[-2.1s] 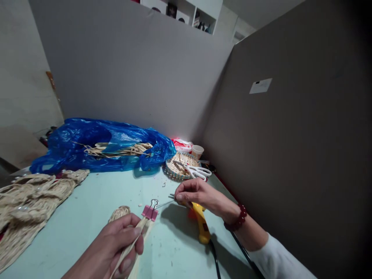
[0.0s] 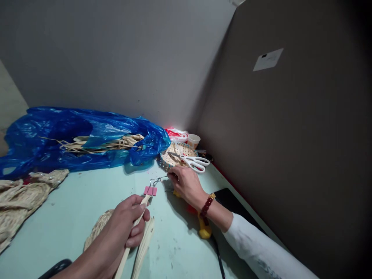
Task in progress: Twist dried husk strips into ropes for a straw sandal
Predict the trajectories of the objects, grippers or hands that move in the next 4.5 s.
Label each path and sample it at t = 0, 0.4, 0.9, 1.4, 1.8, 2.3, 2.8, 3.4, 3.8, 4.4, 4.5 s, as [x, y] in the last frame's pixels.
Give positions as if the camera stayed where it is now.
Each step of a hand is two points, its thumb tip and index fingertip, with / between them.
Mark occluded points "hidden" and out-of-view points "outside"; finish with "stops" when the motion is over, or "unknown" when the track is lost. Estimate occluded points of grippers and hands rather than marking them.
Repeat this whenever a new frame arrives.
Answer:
bundle of husk strips with pink binder clip: [134, 229] [129, 222] [129, 217] [125, 222] [147, 238] [167, 253] [168, 258] [170, 255] [163, 249] [156, 251] [156, 254]
yellow hot glue gun: [201, 221] [201, 221] [201, 221] [201, 221] [201, 221] [201, 221] [201, 221] [201, 221] [201, 221] [196, 195] [199, 189]
loose pale husk strip: [143, 248] [143, 248] [143, 248] [143, 248] [137, 256] [128, 269] outside [111, 233] stops
left hand: [150, 204]/[146, 208] [149, 189]/[145, 199] [148, 189]/[146, 191] [150, 191]/[143, 199] [160, 210]/[157, 213] [162, 232]/[161, 223] [149, 222]/[146, 218] [172, 223]/[163, 230] [170, 226]/[158, 230] [165, 226]/[156, 237] [165, 227]/[157, 236]
right hand: [172, 176]/[168, 179] [159, 161]/[157, 165] [172, 169]/[167, 168] [162, 182]/[155, 181] [164, 200]/[164, 201] [162, 241]/[165, 205] [165, 241]/[167, 201] [172, 235]/[169, 206] [169, 263]/[162, 223] [206, 216]/[202, 210] [207, 210]/[204, 203]

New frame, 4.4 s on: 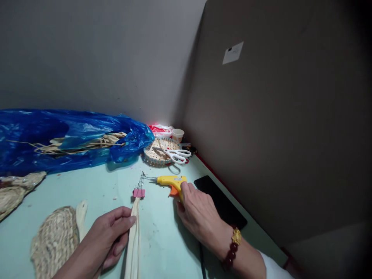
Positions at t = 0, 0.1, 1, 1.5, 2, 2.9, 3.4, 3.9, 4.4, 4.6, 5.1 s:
bundle of husk strips with pink binder clip: [134, 234] [134, 236] [145, 239] [145, 243] [143, 236] [112, 236] [102, 258] [106, 267] [134, 244] [140, 237] [141, 234]
yellow hot glue gun: [174, 183] [178, 178] [183, 180] stops
left hand: [142, 212]/[136, 223] [142, 213]/[137, 222] [144, 218]/[139, 220] [146, 221]/[139, 221] [144, 222]/[136, 219] [134, 216]/[127, 213] [128, 216]/[123, 217] [134, 225]/[124, 228] [140, 219]/[132, 227] [140, 211]/[136, 222] [145, 221]/[137, 226]
right hand: [184, 201]/[181, 196] [186, 195]/[184, 190] [147, 225]/[144, 210] [147, 225]/[145, 213] [145, 223]/[135, 228] [144, 243]/[146, 244] unknown

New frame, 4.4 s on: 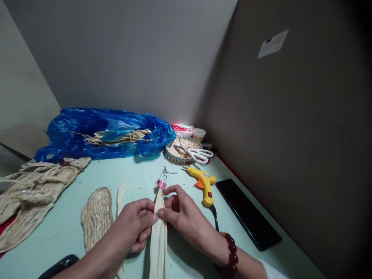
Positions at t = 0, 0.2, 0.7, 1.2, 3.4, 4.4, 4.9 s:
bundle of husk strips with pink binder clip: [159, 231] [163, 226] [164, 223] [167, 226] [178, 211] [169, 225] [168, 228]
left hand: [164, 209]/[157, 215] [164, 202]/[160, 211] [168, 213]/[160, 215] [168, 212]/[158, 213] [147, 213]/[137, 226] [172, 208]/[165, 206] [171, 203]/[165, 202]
right hand: [160, 211]/[163, 196] [165, 212]/[165, 196] [165, 215]/[165, 198] [169, 214]/[170, 200] [185, 212]/[181, 213] [172, 210]/[175, 219] [170, 209]/[169, 207]

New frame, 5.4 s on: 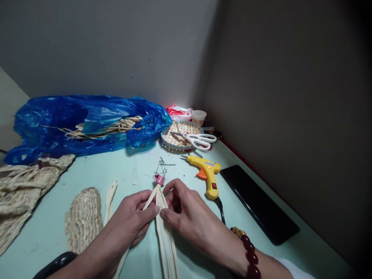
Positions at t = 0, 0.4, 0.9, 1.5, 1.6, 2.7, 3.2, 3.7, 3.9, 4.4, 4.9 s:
bundle of husk strips with pink binder clip: [164, 229] [165, 230] [163, 230] [164, 233] [164, 235] [161, 213] [171, 236] [157, 226] [149, 220] [169, 217] [157, 191]
left hand: [170, 206]/[166, 199] [170, 209]/[166, 200] [170, 208]/[166, 207] [171, 211]/[168, 207] [170, 209]/[168, 205] [168, 206]/[160, 209] [172, 207]/[166, 211] [167, 195]/[161, 204] [161, 193]/[155, 202] [155, 198]/[161, 198] [154, 199]/[160, 204]
right hand: [167, 211]/[165, 201] [167, 210]/[166, 199] [168, 211]/[168, 200] [168, 210]/[172, 200] [169, 209]/[173, 198] [195, 190]/[192, 185] [190, 276]/outside outside outside/[136, 275] [161, 194]/[159, 189] [157, 183]/[166, 192]

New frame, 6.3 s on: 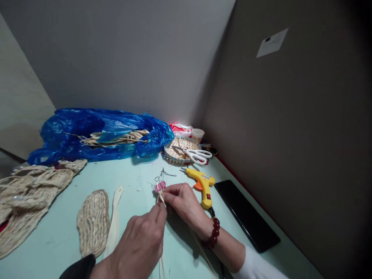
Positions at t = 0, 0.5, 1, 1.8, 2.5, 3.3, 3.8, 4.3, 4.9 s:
bundle of husk strips with pink binder clip: [163, 203] [159, 212] [167, 202] [159, 202] [158, 215] [162, 219] [163, 204] [165, 218] [164, 203]
left hand: [154, 221]/[167, 209] [161, 196]/[158, 206] [167, 188]/[156, 198] [165, 191]/[156, 205] [165, 197]/[156, 206] [164, 202]/[164, 212] [149, 230]/[166, 206] [168, 196]/[164, 201] [168, 199]/[162, 209]
right hand: [162, 197]/[158, 205] [163, 195]/[160, 203] [169, 196]/[169, 212] [157, 229]/[153, 227] [165, 196]/[164, 207] [168, 199]/[166, 206] [167, 200]/[164, 206] [166, 195]/[163, 199] [166, 197]/[164, 201]

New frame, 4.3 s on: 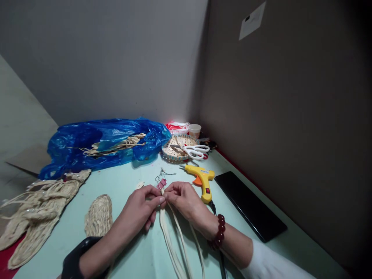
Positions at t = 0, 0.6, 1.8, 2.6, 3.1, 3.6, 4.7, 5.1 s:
bundle of husk strips with pink binder clip: [163, 215] [161, 202] [159, 205] [158, 216] [165, 205] [169, 218] [160, 207] [158, 211]
left hand: [165, 194]/[162, 200] [165, 197]/[161, 207] [164, 194]/[159, 207] [162, 198]/[158, 212] [170, 216]/[172, 232] [171, 211]/[167, 226] [166, 197]/[157, 210] [165, 198]/[158, 210]
right hand: [163, 194]/[161, 198] [164, 196]/[162, 199] [158, 220]/[160, 223] [165, 197]/[163, 208] [167, 199]/[161, 210] [163, 199]/[161, 207] [166, 216]/[166, 224] [162, 217]/[163, 219]

